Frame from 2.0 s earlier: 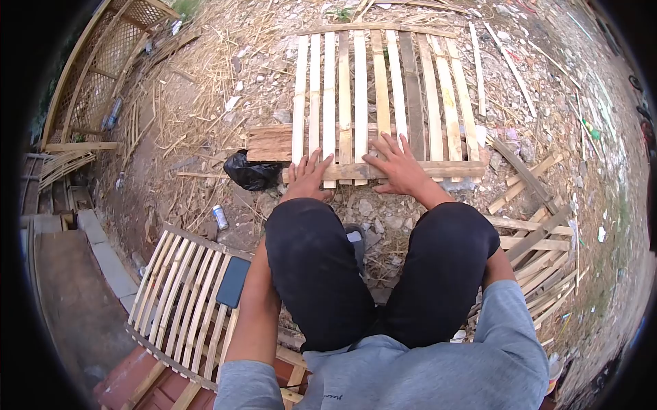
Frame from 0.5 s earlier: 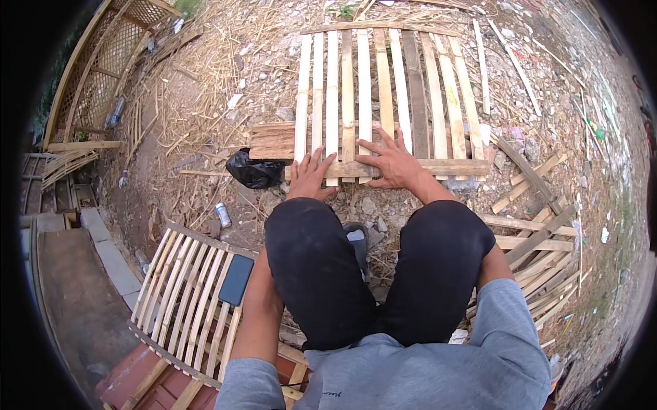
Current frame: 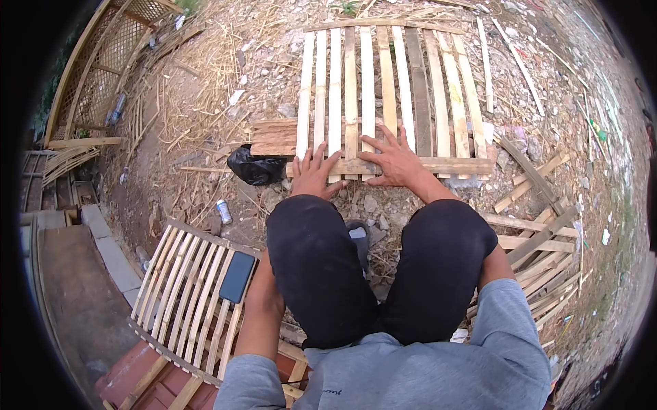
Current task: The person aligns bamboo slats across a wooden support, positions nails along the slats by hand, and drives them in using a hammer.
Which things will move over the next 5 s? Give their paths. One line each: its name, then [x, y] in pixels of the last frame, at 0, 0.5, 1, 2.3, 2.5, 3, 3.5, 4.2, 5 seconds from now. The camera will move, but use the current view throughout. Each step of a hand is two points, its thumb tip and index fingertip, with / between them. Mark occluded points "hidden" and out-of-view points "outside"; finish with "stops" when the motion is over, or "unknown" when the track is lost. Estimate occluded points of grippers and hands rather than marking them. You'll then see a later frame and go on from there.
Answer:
left hand: [347, 187]/[337, 151] [352, 184]/[353, 155] [352, 184]/[354, 158] [352, 183]/[354, 156] [354, 183]/[355, 157] [355, 177]/[355, 152] [347, 190]/[351, 150] [331, 189]/[335, 148] [351, 181]/[357, 155]

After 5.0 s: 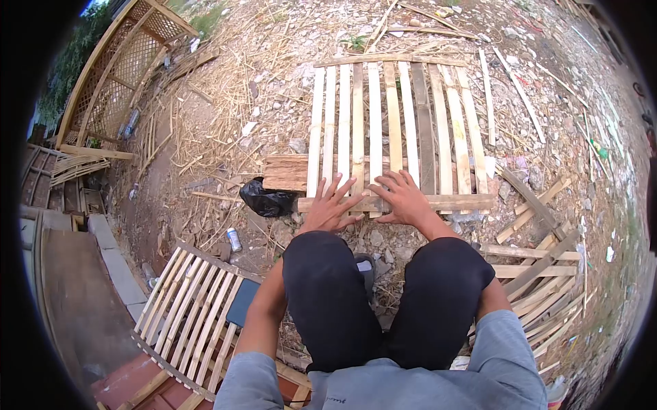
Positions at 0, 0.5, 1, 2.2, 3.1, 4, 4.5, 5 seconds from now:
long brownish wooden cross slat: [396, 203] [397, 204] [399, 204] [404, 202] [401, 195] [408, 189] [400, 186] [394, 180]
left hand: [358, 218]/[364, 193] [375, 200]/[375, 179] unknown
right hand: [377, 220]/[372, 188] [384, 200]/[384, 182] [413, 198]/[414, 187] [438, 230]/[437, 198] [446, 217]/[439, 191] [480, 206]/[481, 184] [478, 203]/[478, 177] [475, 203]/[478, 174]

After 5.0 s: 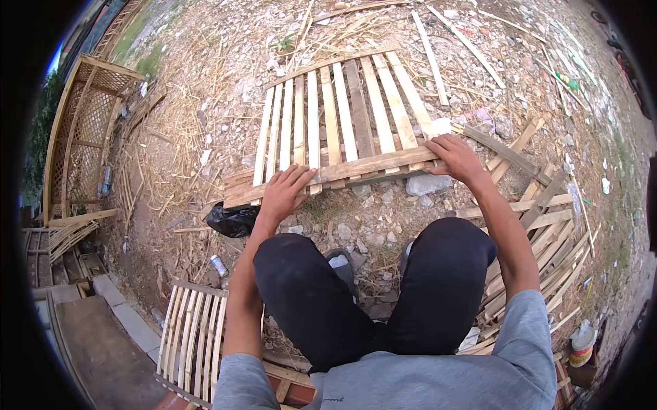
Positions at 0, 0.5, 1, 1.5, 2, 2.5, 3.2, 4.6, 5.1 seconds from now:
right hand: [432, 171]/[426, 141] [425, 167]/[425, 140] [415, 172]/[427, 138] [422, 177]/[431, 150] [437, 167]/[432, 148] [450, 170]/[432, 149] [449, 171]/[433, 148] [407, 190]/[432, 149] [410, 197]/[422, 150]

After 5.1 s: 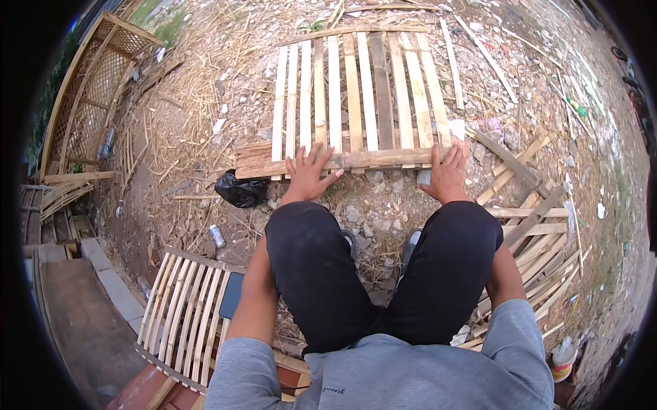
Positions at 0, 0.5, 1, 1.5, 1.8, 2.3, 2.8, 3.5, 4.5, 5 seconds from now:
black plastic bag: [240, 191] [240, 191] [240, 191] [240, 191] [240, 191] [240, 191] [240, 191] [247, 204] stops

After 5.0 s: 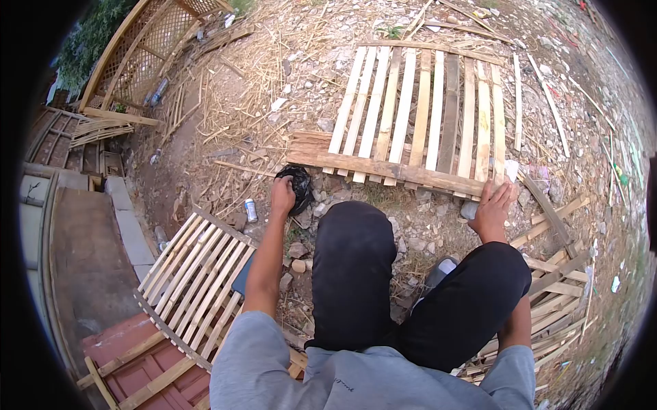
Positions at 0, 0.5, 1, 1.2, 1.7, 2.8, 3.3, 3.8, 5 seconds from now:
long brownish wooden cross slat: [395, 171] [395, 170] [401, 172] [406, 173] [408, 173] [424, 177] [436, 181] [432, 180] [422, 177]
small metal nail: hidden hidden [322, 118] [418, 82] [499, 172] [503, 187] [501, 193] [500, 191] hidden
left hand: [289, 183]/[290, 175] [288, 186]/[284, 180] [324, 121]/[311, 107] [418, 83]/[413, 59] [502, 176]/[500, 165] [502, 191]/[503, 183] [502, 196]/[504, 191] [501, 194]/[501, 189] [499, 196]/[498, 194]
right hand: [477, 219]/[491, 179] [475, 218]/[493, 179] [472, 218]/[492, 180] [472, 218]/[492, 179] [466, 218]/[491, 180] [493, 246]/[497, 238] [462, 295]/[471, 286] [462, 294]/[466, 287] [449, 323]/[456, 320]

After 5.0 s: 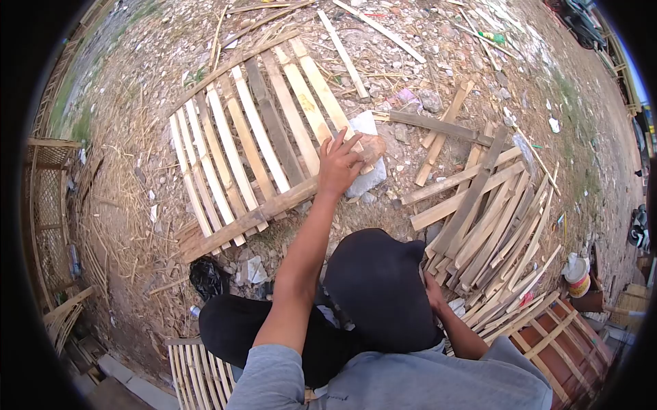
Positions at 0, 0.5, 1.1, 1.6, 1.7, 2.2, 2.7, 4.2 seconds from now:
hammer with wooden handle: hidden hidden hidden [402, 219] [403, 204] [386, 171] stops
right hand: [414, 285]/[420, 277] [401, 269]/[402, 255] [402, 278]/[398, 267] [398, 253]/[400, 242] [397, 234]/[404, 224] [387, 197]/[391, 182] [385, 192]/[387, 182] [383, 193]/[387, 181]

